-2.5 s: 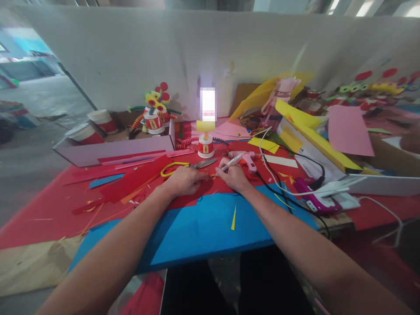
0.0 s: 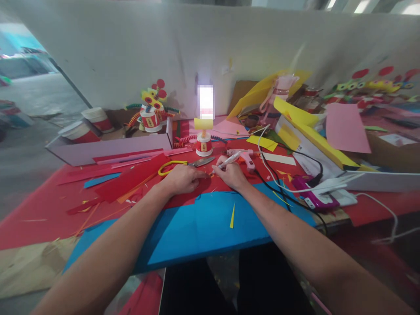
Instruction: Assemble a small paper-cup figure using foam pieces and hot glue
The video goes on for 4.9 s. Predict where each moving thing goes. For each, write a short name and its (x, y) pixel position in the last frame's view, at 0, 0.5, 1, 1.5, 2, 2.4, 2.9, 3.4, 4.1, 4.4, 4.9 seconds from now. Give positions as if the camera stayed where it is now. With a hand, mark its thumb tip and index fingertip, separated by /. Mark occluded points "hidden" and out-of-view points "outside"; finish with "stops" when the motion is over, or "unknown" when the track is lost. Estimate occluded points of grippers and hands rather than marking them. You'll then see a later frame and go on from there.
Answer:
white marker pen: (228, 161) (236, 159) (248, 182) (245, 175) stops
small orange foam eye: (211, 175) (211, 175) (211, 175) (211, 175) (211, 175) (211, 175) (211, 175) (212, 167) (213, 155) stops
right hand: (214, 167)/(218, 170) (217, 161)/(220, 164) (231, 166)/(222, 165) (230, 161)/(219, 152) (249, 141)/(242, 139) (239, 146)/(232, 144) (236, 149)/(230, 147) (223, 157)/(217, 157) (217, 157)/(217, 161) stops

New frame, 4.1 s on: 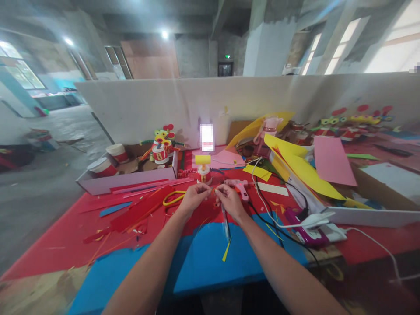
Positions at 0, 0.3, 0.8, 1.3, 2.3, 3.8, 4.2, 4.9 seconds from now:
pink hot glue gun: (239, 186) (239, 186) (239, 186) (239, 186) (250, 183) (236, 184) stops
right hand: (216, 191)/(216, 193) (215, 193)/(215, 196) (215, 192)/(216, 195) (217, 193)/(215, 196) (247, 182)/(248, 187) (238, 189)/(238, 198) stops

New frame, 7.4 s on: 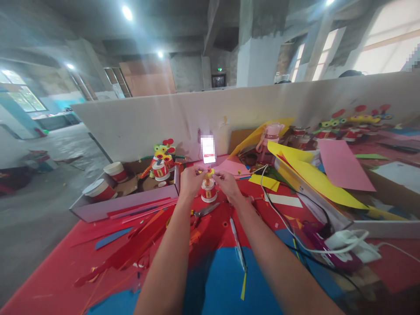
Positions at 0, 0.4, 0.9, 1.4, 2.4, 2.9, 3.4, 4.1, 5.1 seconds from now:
small orange foam eye: (224, 224) (224, 224) (224, 224) (224, 224) (224, 224) (224, 224) (224, 224) hidden (217, 199)
left hand: (206, 171)/(206, 171) (208, 174)/(208, 176) (209, 175)/(208, 176) (209, 175)/(209, 176) (210, 176)/(210, 176) (198, 169)/(199, 170) (195, 185)/(196, 175) (222, 228)/(231, 230) (214, 205)/(214, 197)

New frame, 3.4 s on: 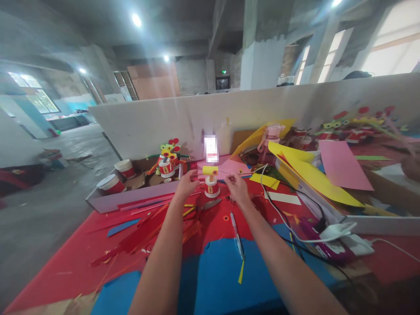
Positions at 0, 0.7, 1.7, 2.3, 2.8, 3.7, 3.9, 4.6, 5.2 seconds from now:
pink hot glue gun: (252, 199) (252, 199) (252, 199) (252, 199) (245, 199) (248, 190) (243, 189) (239, 193) (238, 193)
small orange foam eye: (226, 218) hidden (219, 195) (219, 201) (209, 197) stops
left hand: (198, 181)/(199, 172) (223, 222)/(230, 224) (216, 199)/(216, 193) (220, 204)/(219, 202) (209, 199)/(213, 199) stops

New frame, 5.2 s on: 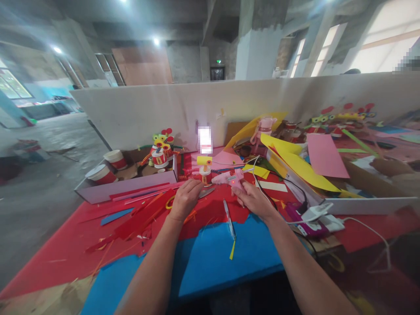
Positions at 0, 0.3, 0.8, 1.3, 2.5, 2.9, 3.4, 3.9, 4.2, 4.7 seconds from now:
pink hot glue gun: (230, 179) (230, 179) (230, 179) (230, 178) (231, 179) (236, 179) (241, 186) (246, 188) stops
small orange foam eye: (203, 184) (203, 184) (203, 183) (204, 183) (202, 183) (199, 181) (194, 179) (193, 156) (197, 159) (198, 162)
left hand: (202, 189)/(207, 185) (202, 189)/(207, 186) (203, 189)/(207, 186) (202, 189)/(207, 186) (201, 188)/(207, 185) (198, 184)/(201, 183) (191, 180)/(194, 179) (193, 155)/(193, 156) (196, 159)/(195, 160) (198, 163)/(197, 164)
right hand: (232, 187)/(233, 192) (231, 187)/(233, 192) (231, 187)/(233, 192) (231, 187)/(233, 190) (232, 186)/(234, 193) (236, 187)/(236, 192) (243, 187)/(246, 187) (203, 167)/(202, 162) stops

